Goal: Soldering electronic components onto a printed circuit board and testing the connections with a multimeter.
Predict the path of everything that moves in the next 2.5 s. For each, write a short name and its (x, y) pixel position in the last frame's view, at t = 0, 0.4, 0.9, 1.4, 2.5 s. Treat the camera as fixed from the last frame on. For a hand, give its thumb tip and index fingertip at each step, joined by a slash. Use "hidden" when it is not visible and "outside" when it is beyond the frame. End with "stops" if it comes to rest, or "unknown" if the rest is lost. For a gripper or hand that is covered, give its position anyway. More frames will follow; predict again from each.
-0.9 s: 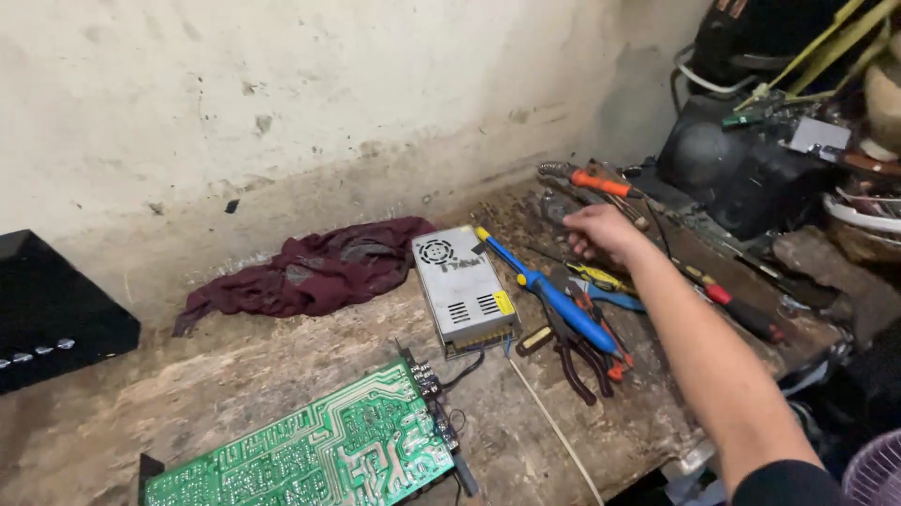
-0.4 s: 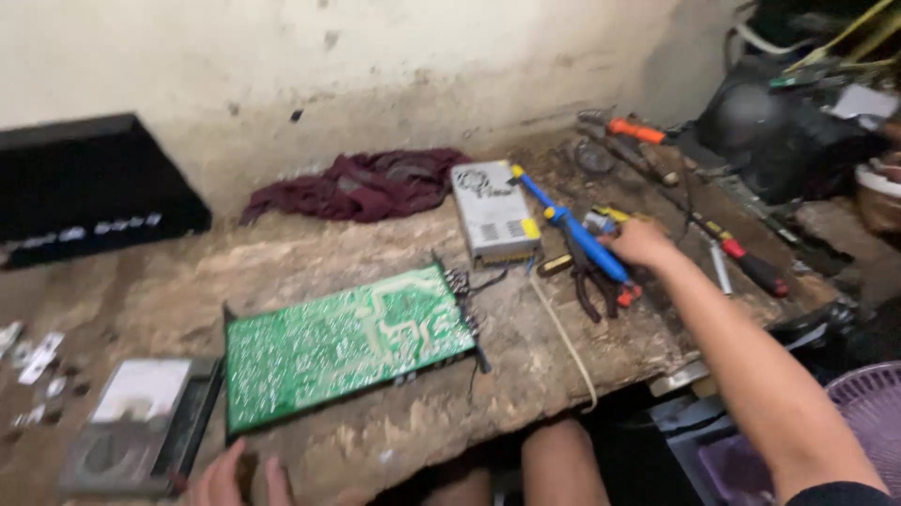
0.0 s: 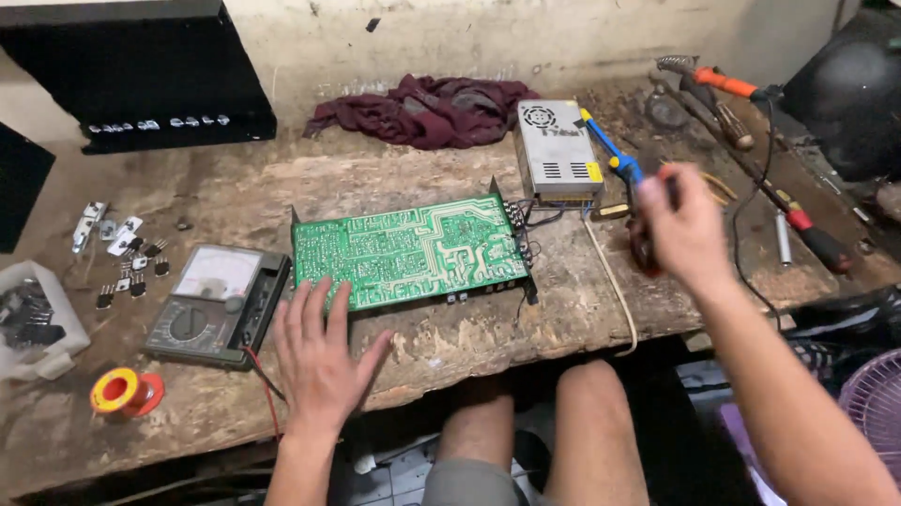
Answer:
orange and black utility knife: (648, 232) (525, 252) (556, 243) (567, 283) (547, 267)
left hand: (389, 334)/(340, 285) (369, 298)/(324, 257) (357, 262)/(316, 230) (329, 251)/(309, 225) (324, 245)/(306, 228)
right hand: (643, 192)/(654, 186) (516, 272)/(526, 247) (547, 263)/(563, 226) (561, 275)/(577, 246) (486, 240)/(494, 229)

